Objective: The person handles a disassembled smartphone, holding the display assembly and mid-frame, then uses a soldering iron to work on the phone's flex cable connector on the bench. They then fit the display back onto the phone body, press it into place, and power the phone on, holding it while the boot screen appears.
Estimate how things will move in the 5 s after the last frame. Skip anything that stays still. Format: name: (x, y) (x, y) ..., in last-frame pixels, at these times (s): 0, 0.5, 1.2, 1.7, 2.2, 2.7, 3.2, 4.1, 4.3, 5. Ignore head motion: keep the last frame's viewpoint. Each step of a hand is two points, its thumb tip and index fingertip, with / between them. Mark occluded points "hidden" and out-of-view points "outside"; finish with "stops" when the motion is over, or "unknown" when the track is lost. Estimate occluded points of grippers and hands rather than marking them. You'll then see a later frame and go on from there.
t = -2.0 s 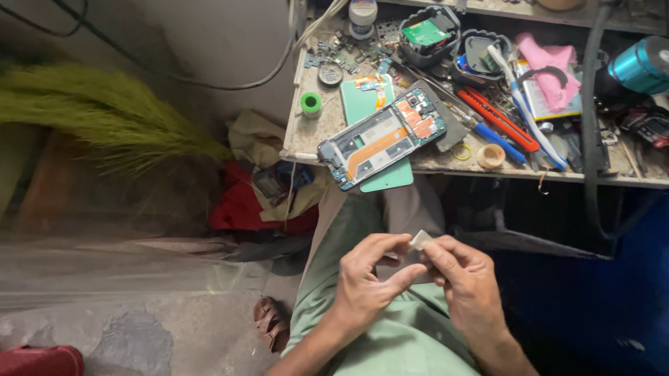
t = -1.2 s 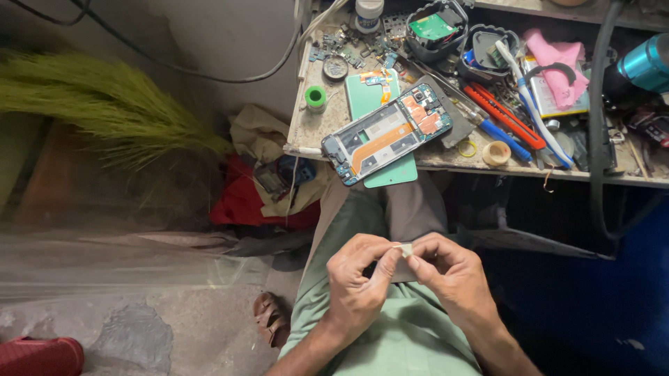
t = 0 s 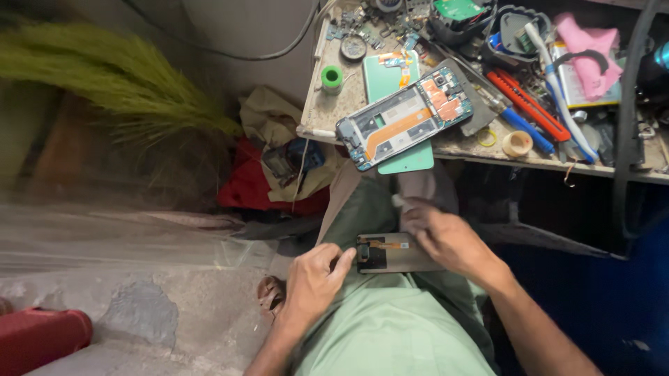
small white piece of tape: (398, 201) (430, 197) (462, 257) (423, 259) (412, 249) (403, 255) (400, 258) (423, 241) stops
phone display panel with orange flex cable: (397, 254) (416, 244) (414, 278) (411, 283) (410, 274) (405, 275) (401, 277) (389, 261) stops
left hand: (352, 250)/(339, 259) (366, 237)/(363, 232) (399, 249)/(398, 259) (400, 260)/(398, 263) (397, 260)/(396, 254) (380, 250)/(384, 249) (373, 251)/(376, 250) (358, 253)/(359, 249) stops
right hand: (415, 228)/(411, 205) (437, 234)/(436, 202) (464, 283)/(462, 257) (432, 269)/(427, 263) (425, 256)/(418, 255) (415, 261)/(405, 262) (412, 265)/(404, 264) (422, 256)/(426, 239) stops

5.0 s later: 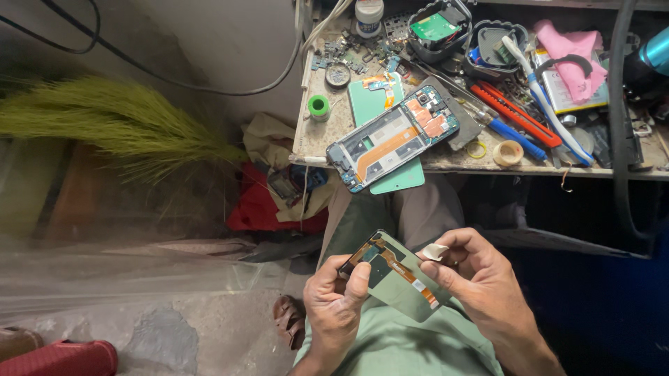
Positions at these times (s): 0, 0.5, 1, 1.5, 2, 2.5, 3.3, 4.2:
small white piece of tape: (434, 252) (435, 251) (440, 242) (523, 151) (461, 151) (502, 132) (559, 123) (470, 90)
phone display panel with orange flex cable: (395, 276) (394, 276) (404, 269) (384, 173) (385, 141) (393, 143) stops
left hand: (365, 268)/(367, 264) (366, 266)/(367, 263) (369, 265)/(371, 262) (345, 203)/(348, 195) (355, 172)/(360, 173) (361, 173)/(346, 194) (375, 218)/(362, 214) (327, 238)/(315, 230)
right hand: (433, 267)/(436, 249) (432, 267)/(437, 248) (434, 257)/(439, 239) (504, 174)/(527, 144) (445, 182)/(477, 142) (479, 163)/(522, 125) (550, 152)/(580, 126) (477, 124)/(486, 84)

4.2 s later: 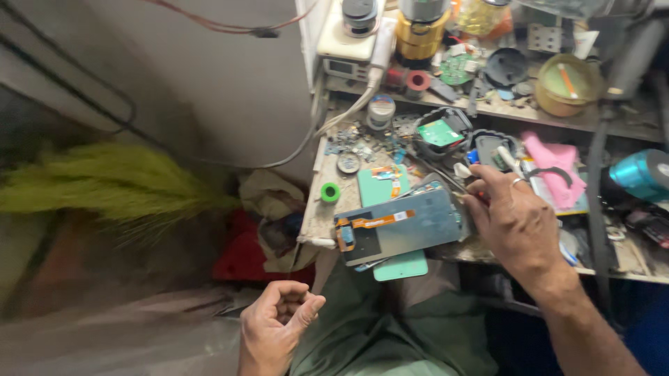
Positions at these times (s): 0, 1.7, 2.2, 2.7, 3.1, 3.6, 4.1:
small white piece of tape: (462, 170) hidden hidden hidden (477, 246) (437, 264) hidden
blue-handled soldering iron: hidden hidden hidden hidden (366, 324) (412, 319) (491, 286)
metal tweezers: (444, 178) hidden hidden hidden outside outside hidden

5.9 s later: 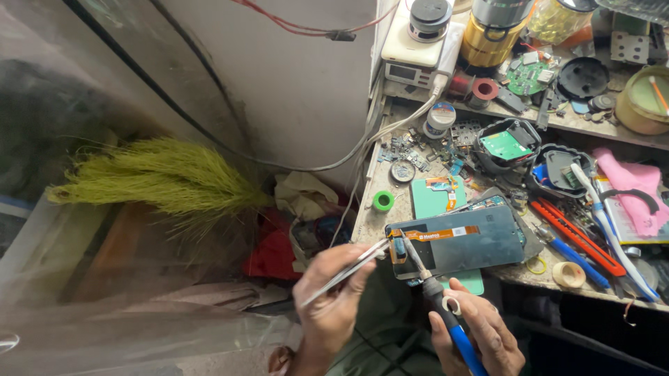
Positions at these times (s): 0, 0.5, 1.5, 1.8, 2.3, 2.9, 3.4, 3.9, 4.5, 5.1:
small white piece of tape: (451, 305) (449, 299) (448, 292) (443, 293) (436, 294) (433, 298) (432, 301) (437, 299) (438, 297) (439, 293)
blue-handled soldering iron: (443, 311) (441, 309) (440, 304) stops
metal tweezers: (343, 275) (369, 282) (383, 285) (385, 285) (383, 285) (382, 286) (382, 286) (381, 286) stops
left hand: (369, 267)/(357, 251) (382, 269)/(381, 257) (385, 277)/(391, 255) (384, 283)/(392, 256) (384, 283)/(391, 256) (384, 284)/(392, 257) (383, 284)/(391, 258) (385, 279)/(390, 258) (385, 272)/(387, 256) (384, 268)/(387, 255)
right hand: (435, 313)/(463, 298) (430, 311)/(461, 295) (430, 304)/(462, 286) (426, 304)/(456, 288) (425, 302)/(449, 288) (424, 306)/(446, 290) (424, 307)/(447, 294) (424, 304)/(448, 292) (426, 303)/(448, 289) (428, 303)/(451, 286)

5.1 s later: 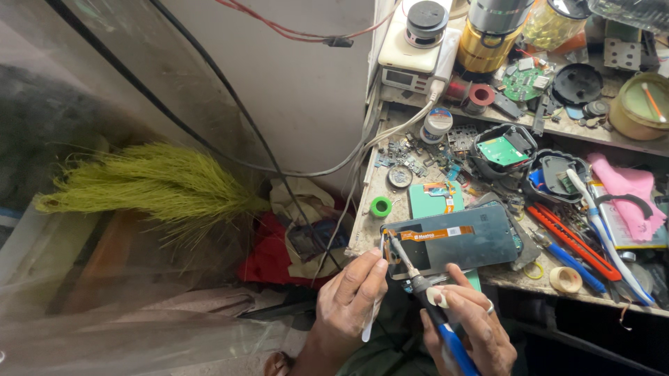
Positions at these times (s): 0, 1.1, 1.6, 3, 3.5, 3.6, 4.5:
small white piece of tape: (437, 298) (456, 294) (457, 295) (448, 300) (444, 301) (443, 302) (436, 301)
metal tweezers: (374, 288) (380, 292) (379, 292) (388, 293) stops
left hand: (381, 273)/(384, 260) (378, 290)/(388, 264) (379, 289)/(389, 265) (389, 286)/(392, 266) stops
right hand: (426, 308)/(449, 292) (432, 311)/(463, 288) (433, 311)/(464, 287) (432, 311)/(460, 293) (432, 310)/(458, 293) stops

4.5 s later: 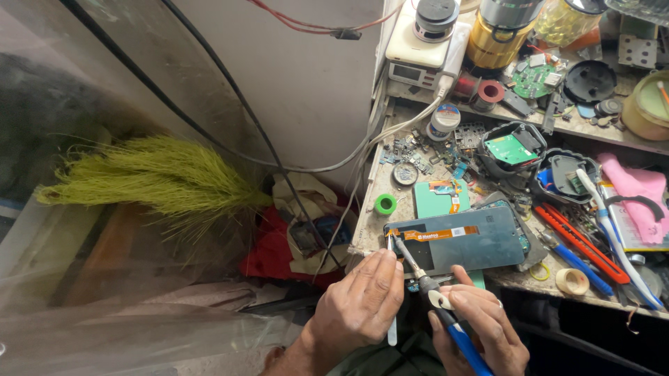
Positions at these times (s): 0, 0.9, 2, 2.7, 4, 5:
small white piece of tape: (439, 300) (438, 297) (439, 295) (439, 294) (456, 291) (440, 296)
metal tweezers: (392, 290) (393, 290) (392, 290) (392, 289) (367, 288) (363, 272)
left hand: (392, 286)/(397, 265) (392, 288)/(397, 263) (391, 285)/(396, 262) (392, 285)/(397, 262) (382, 270)/(380, 257) (382, 260)/(379, 247)
right hand: (431, 311)/(456, 291) (433, 309)/(455, 290) (432, 308)/(457, 290) (430, 308)/(456, 290) (438, 307)/(472, 286) (432, 308)/(457, 290)

